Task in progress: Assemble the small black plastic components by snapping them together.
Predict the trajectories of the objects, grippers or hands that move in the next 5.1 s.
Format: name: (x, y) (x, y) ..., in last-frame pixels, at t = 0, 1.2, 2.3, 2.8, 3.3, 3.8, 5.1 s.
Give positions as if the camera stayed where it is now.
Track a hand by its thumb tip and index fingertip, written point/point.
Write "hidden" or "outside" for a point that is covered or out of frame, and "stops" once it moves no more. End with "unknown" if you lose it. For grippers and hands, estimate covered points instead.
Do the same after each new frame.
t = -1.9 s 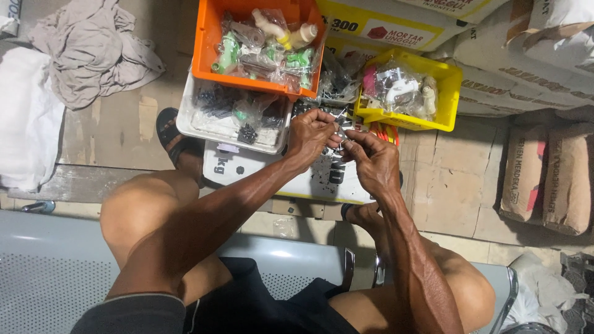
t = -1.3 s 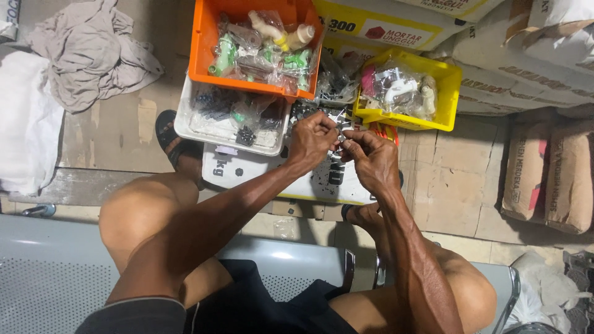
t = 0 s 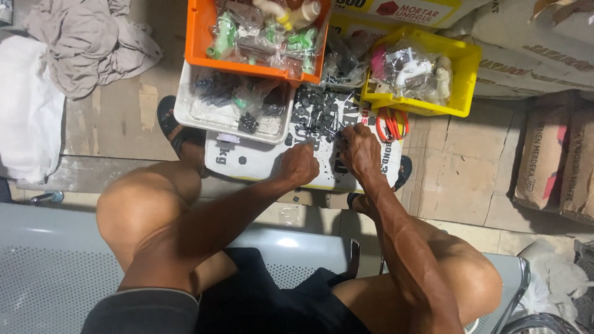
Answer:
small black plastic piece: hidden (332, 125) (343, 119) hidden hidden hidden hidden
left hand: (311, 156)/(308, 156) (338, 122)/(341, 125) (337, 117)/(346, 113) (306, 147)/(308, 146) (319, 141)/(319, 145) (320, 143)/(321, 144) (335, 114)/(335, 110)
right hand: (345, 142)/(344, 139) (360, 120)/(360, 111) (348, 117)/(350, 115) (350, 125)/(350, 126) (347, 137)/(344, 136) (351, 133)/(350, 131) (355, 129)/(349, 124)

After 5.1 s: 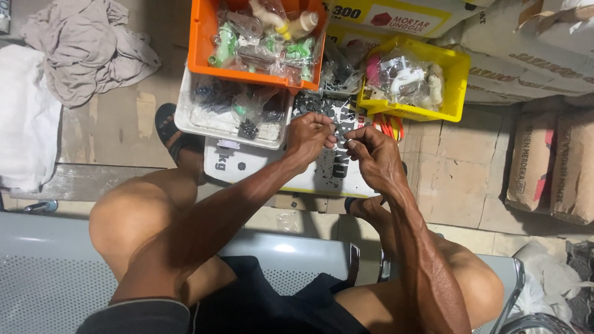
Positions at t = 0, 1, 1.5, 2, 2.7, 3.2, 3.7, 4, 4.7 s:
small black plastic piece: hidden hidden hidden hidden (317, 138) (333, 142) (338, 134) (333, 142) hidden
left hand: (331, 127)/(331, 123) (331, 132)/(335, 130) (313, 161)/(312, 162) (307, 161)/(309, 156) (323, 137)/(326, 134) (323, 128)/(327, 125) (330, 132)/(338, 130) (322, 152)/(326, 149) (301, 163)/(300, 159)
right hand: (351, 142)/(346, 137) (338, 137)/(339, 123) (328, 137)/(328, 134) (336, 149)/(337, 145) (346, 146)/(347, 123) (342, 148)/(339, 136) (335, 141)/(342, 127) (332, 142)/(338, 139) (341, 150)/(341, 147)

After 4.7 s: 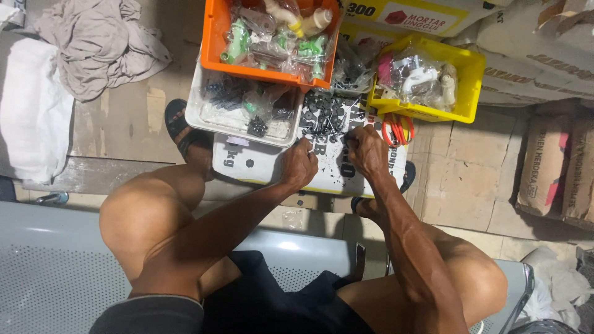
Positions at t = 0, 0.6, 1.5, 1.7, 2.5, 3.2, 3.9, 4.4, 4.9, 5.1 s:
small black plastic piece: hidden hidden (330, 144) (329, 145) (341, 134) (345, 129) (354, 138) hidden hidden hidden
left hand: (310, 155)/(310, 151) (327, 147)/(331, 141) (335, 142)/(337, 142) (333, 143)/(335, 143) (338, 129)/(341, 124) (338, 124)/(345, 122) (337, 144)/(338, 142) (337, 147)/(336, 147) (336, 159)/(334, 161) (335, 157)/(332, 160)
right hand: (351, 143)/(351, 140) (357, 130)/(358, 132) (369, 128)/(361, 115) (368, 131)/(361, 120) (354, 141)/(353, 145) (349, 136)/(351, 118) (352, 139)/(357, 132) (371, 129)/(374, 131) (373, 129)/(375, 129) (357, 131)/(361, 127)

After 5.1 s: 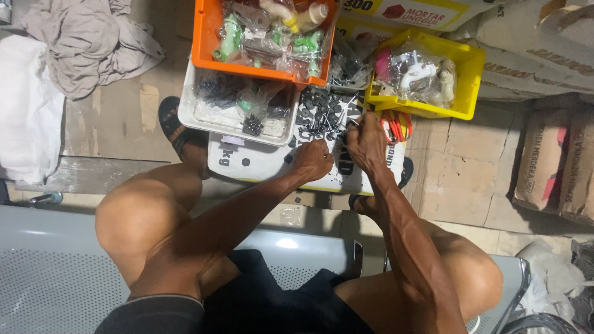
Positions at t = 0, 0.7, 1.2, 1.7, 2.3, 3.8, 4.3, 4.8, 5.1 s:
thin metal pin: hidden (351, 111) (356, 116) (342, 122) (343, 119) hidden hidden hidden hidden
left hand: (329, 156)/(326, 159) (332, 135)/(334, 136) (331, 112)/(333, 110) (338, 118)/(340, 115) (334, 111)/(341, 109) (328, 146)/(328, 147) (327, 131)/(327, 129) (329, 139)/(331, 138) (332, 133)/(336, 132)
right hand: (351, 130)/(356, 125) (341, 114)/(341, 117) (359, 118)/(356, 121) (350, 127)/(346, 129) (342, 128)/(337, 116) (344, 116)/(343, 116) (348, 122)/(346, 118) (348, 133)/(346, 132) (354, 123)/(355, 125)

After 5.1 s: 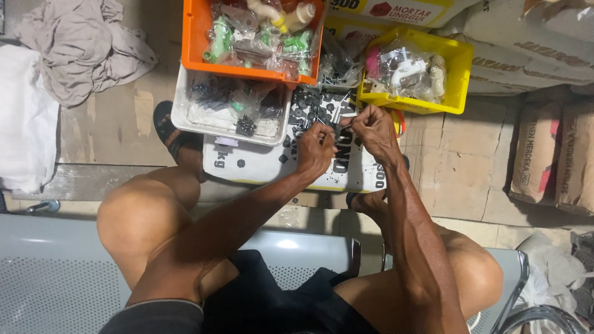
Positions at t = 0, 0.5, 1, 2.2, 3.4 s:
small black plastic piece: hidden hidden hidden (318, 149) (329, 134)
left hand: (329, 134)/(333, 133) (329, 119)/(331, 116) (332, 123)/(334, 122) (320, 147)/(321, 146) (327, 134)/(330, 132)
right hand: (351, 123)/(351, 125) (347, 122)/(345, 114) (340, 125)/(338, 120) (339, 128)/(336, 119) (335, 133)/(336, 136)

